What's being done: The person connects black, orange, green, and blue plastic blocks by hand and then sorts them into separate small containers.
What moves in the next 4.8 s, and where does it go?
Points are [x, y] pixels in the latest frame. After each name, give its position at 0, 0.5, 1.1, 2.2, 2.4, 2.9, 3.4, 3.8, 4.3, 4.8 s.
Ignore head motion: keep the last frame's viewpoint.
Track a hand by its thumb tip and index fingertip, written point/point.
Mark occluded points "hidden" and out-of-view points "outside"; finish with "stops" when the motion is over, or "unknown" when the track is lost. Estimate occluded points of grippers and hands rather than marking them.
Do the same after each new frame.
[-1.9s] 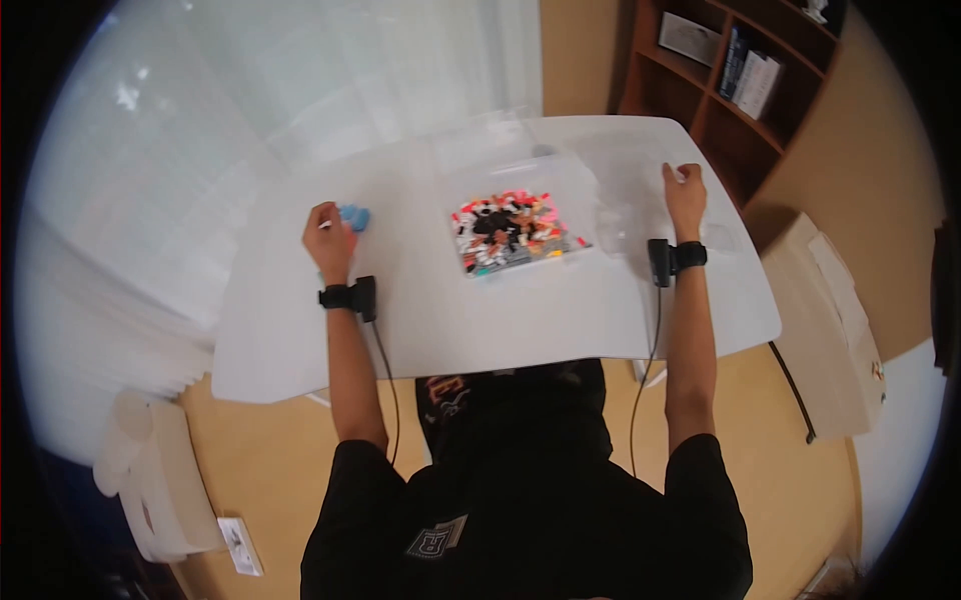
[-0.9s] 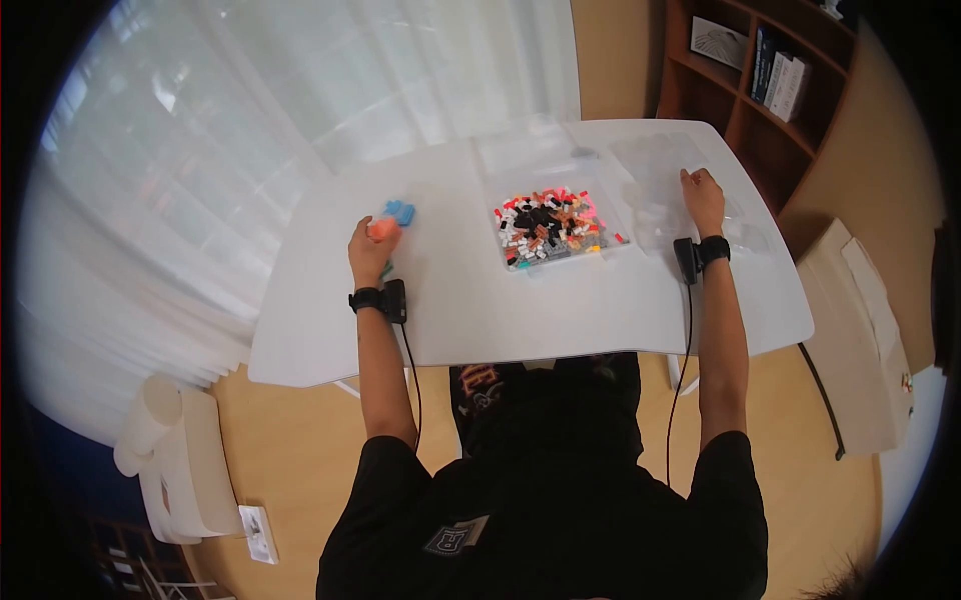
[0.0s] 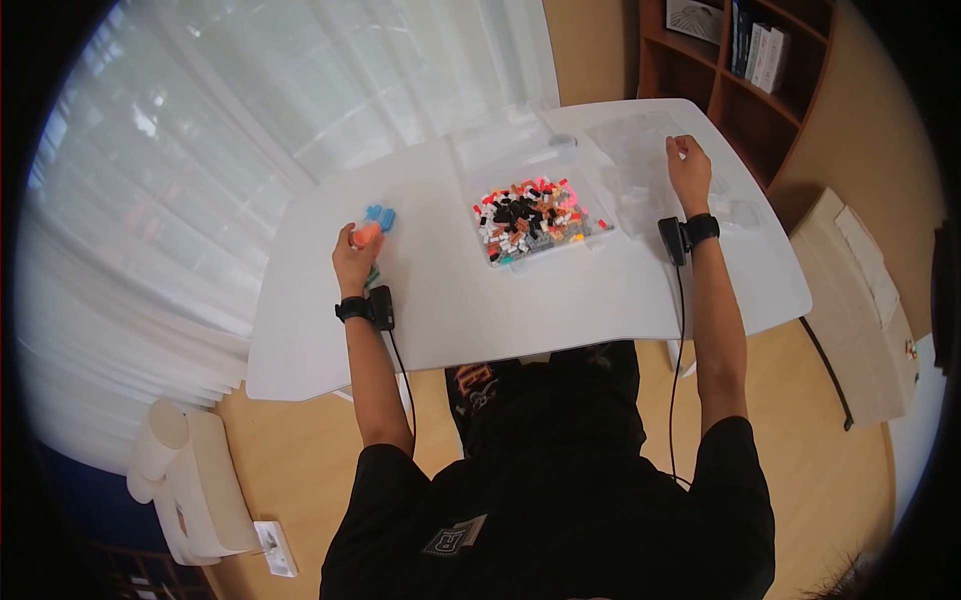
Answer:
small clear hinged container: [365, 235] [366, 235] [365, 236] [369, 227] [371, 215] [514, 249] [530, 254] [562, 273] [523, 251] [513, 250]
bunch of orange blocks: [365, 235] [366, 235] [365, 235] [369, 226] [371, 214] [510, 239] [518, 246] [552, 268] [511, 243] [501, 241]
left hand: [378, 236]/[353, 225] [378, 234]/[354, 224] [372, 230]/[350, 220] [378, 226]/[356, 218] [379, 213]/[354, 204] [516, 255]/[518, 216] [523, 254]/[521, 230] [525, 263]/[524, 246] [507, 251]/[504, 225] [507, 259]/[500, 221]
right hand: [669, 138]/[675, 142] [667, 126]/[664, 126] [634, 136]/[627, 140] [593, 186]/[587, 188] [580, 191]/[576, 194] [544, 268]/[531, 225] [532, 257]/[526, 230] [572, 303]/[563, 284] [527, 269]/[536, 222] [539, 253]/[528, 219]

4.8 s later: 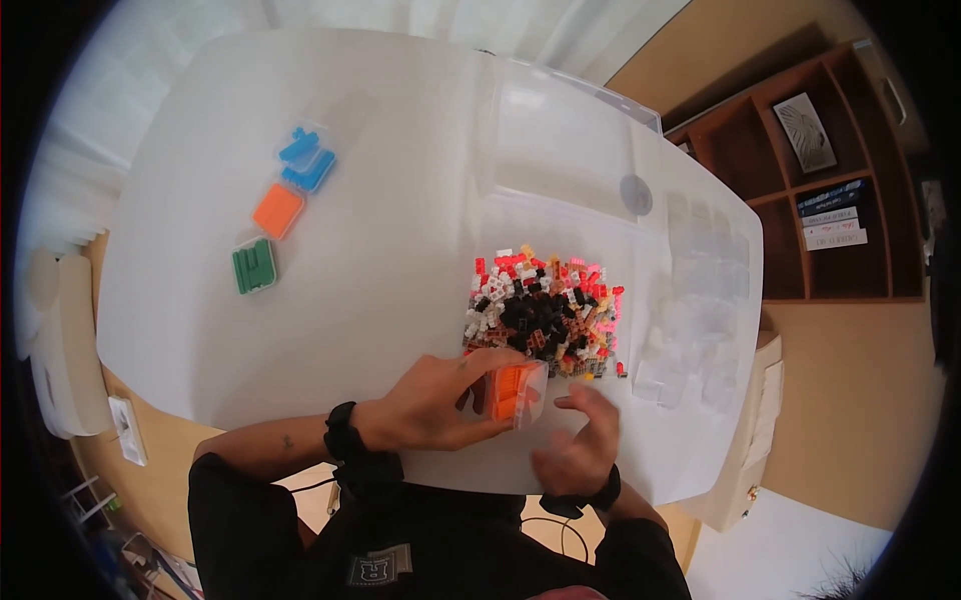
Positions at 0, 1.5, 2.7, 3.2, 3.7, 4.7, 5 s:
small clear hinged container: [515, 394] [515, 377] [514, 412] [383, 249] [420, 195] stops
bunch of orange blocks: [509, 393] [511, 382] [546, 421] [544, 421] [545, 422] [578, 417] [579, 439]
left hand: [507, 428]/[523, 353] [499, 416]/[513, 353] [495, 442]/[535, 434] [388, 261]/[368, 193] [427, 372]/[460, 326] [421, 340]/[436, 326] [443, 352]/[459, 334]
right hand: [549, 429]/[570, 408] [588, 397]/[591, 377] [564, 406]/[524, 397] [552, 415]/[519, 398] [557, 409]/[524, 397] [594, 409]/[550, 401] [596, 421]/[549, 421]

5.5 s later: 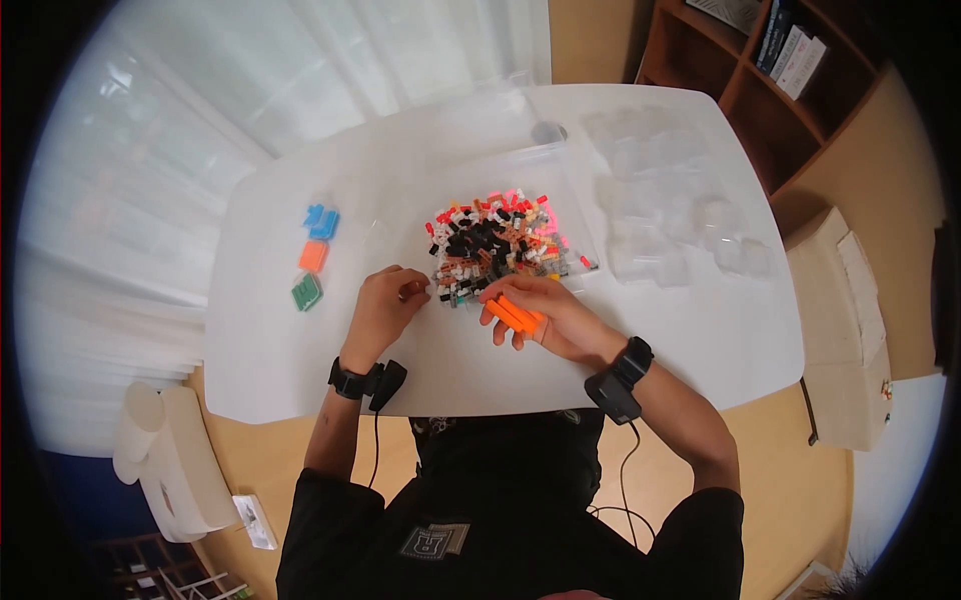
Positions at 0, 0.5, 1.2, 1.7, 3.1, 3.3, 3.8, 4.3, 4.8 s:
bunch of orange blocks: [514, 315] [516, 313] [521, 297] [551, 260] [546, 240] [550, 241] [548, 245] [568, 229] [559, 243]
left hand: [423, 296]/[424, 283] [421, 284]/[418, 273] [474, 205]/[471, 200] [527, 262]/[531, 225] [516, 246]/[522, 243] [518, 246]/[526, 243] [519, 250]/[524, 243] [503, 227]/[513, 219] [503, 221]/[516, 227]
right hand: [510, 287]/[485, 300] [508, 287]/[485, 297] [516, 277]/[493, 274] [548, 234]/[523, 230] [523, 230]/[523, 242] [533, 232]/[528, 247] [526, 239]/[529, 258] [541, 216]/[531, 220] [525, 233]/[525, 244]

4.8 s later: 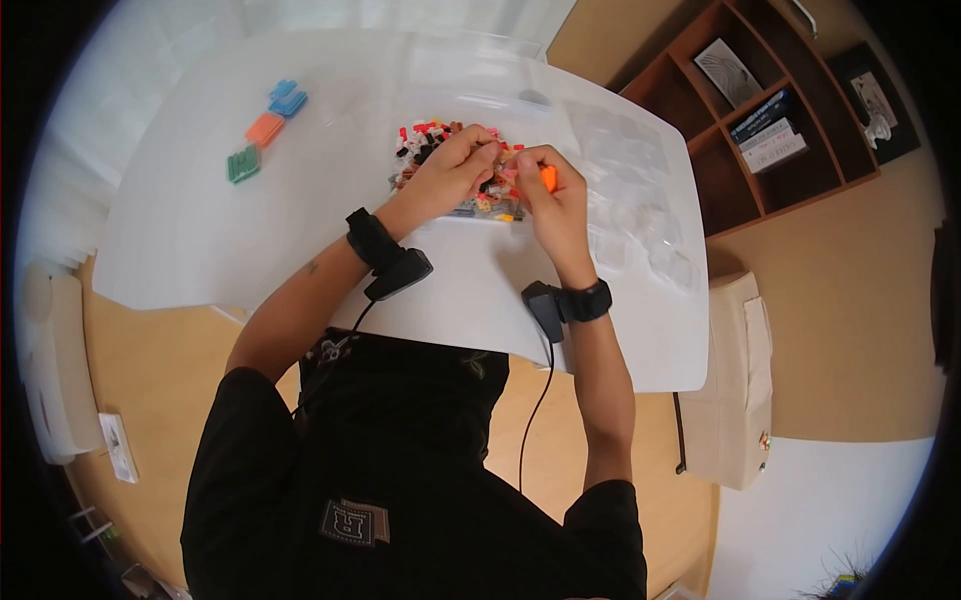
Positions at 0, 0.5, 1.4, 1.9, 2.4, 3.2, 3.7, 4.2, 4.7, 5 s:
bunch of orange blocks: [545, 177] [529, 179] [526, 180] [548, 176] [531, 180] [531, 179] [548, 174] [529, 179] stops
left hand: [495, 143]/[501, 155] [499, 158]/[502, 163] [498, 157]/[515, 160] [494, 146]/[495, 148] [499, 152]/[496, 156] stops

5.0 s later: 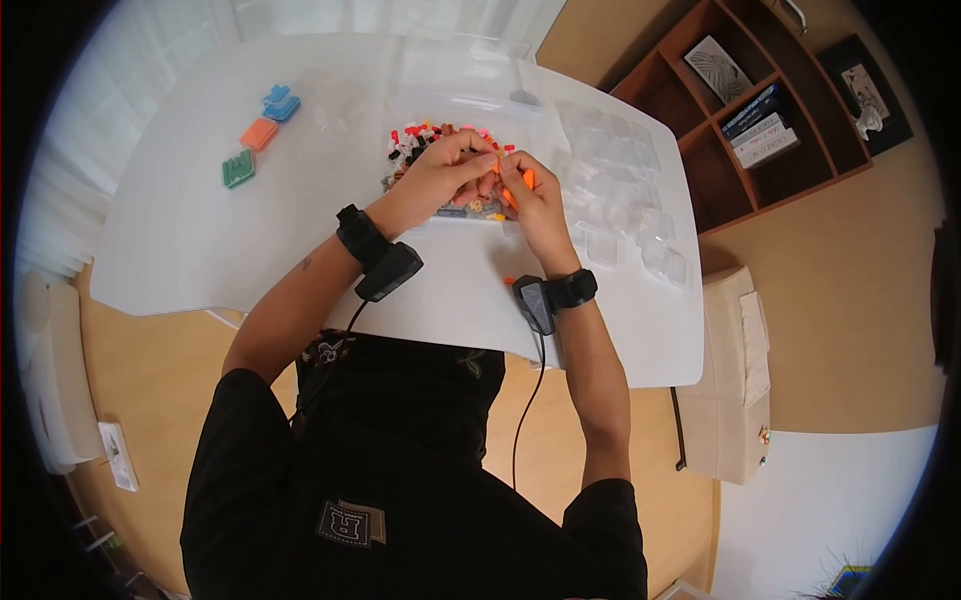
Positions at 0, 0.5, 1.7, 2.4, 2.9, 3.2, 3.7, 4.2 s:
left hand: [491, 156]/[493, 166] [493, 162]/[497, 174] [498, 177]/[507, 156] [487, 163]/[489, 148] [485, 155]/[492, 157] [479, 148]/[487, 153] [488, 154]/[494, 160] [490, 167]/[496, 169]
right hand: [504, 163]/[493, 178] [502, 166]/[495, 181] [530, 148]/[501, 156] [530, 153]/[504, 165] [511, 158]/[498, 178] [518, 155]/[503, 179] [514, 156]/[498, 179] [511, 160]/[490, 184]

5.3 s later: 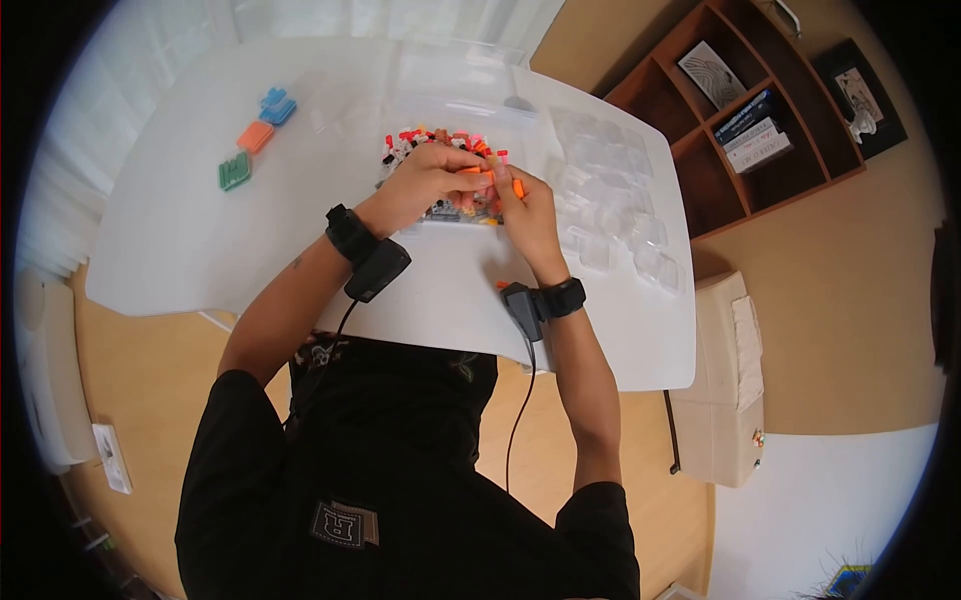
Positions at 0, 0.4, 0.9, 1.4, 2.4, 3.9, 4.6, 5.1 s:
bunch of orange blocks: [510, 184] [510, 182] [508, 181] [511, 185] [514, 183] [513, 186] [512, 196] [555, 184]
left hand: [483, 179]/[494, 177] [484, 174]/[494, 175] [484, 170]/[488, 173] [485, 174]/[486, 184] [490, 169]/[494, 175] [484, 161]/[475, 186] [490, 172]/[478, 191] [496, 176]/[497, 165]
right hand: [497, 167]/[485, 186] [500, 162]/[488, 190] [500, 161]/[488, 187] [501, 165]/[480, 187] [502, 159]/[490, 191] [491, 167]/[485, 181] [503, 167]/[491, 187] [549, 155]/[531, 172]

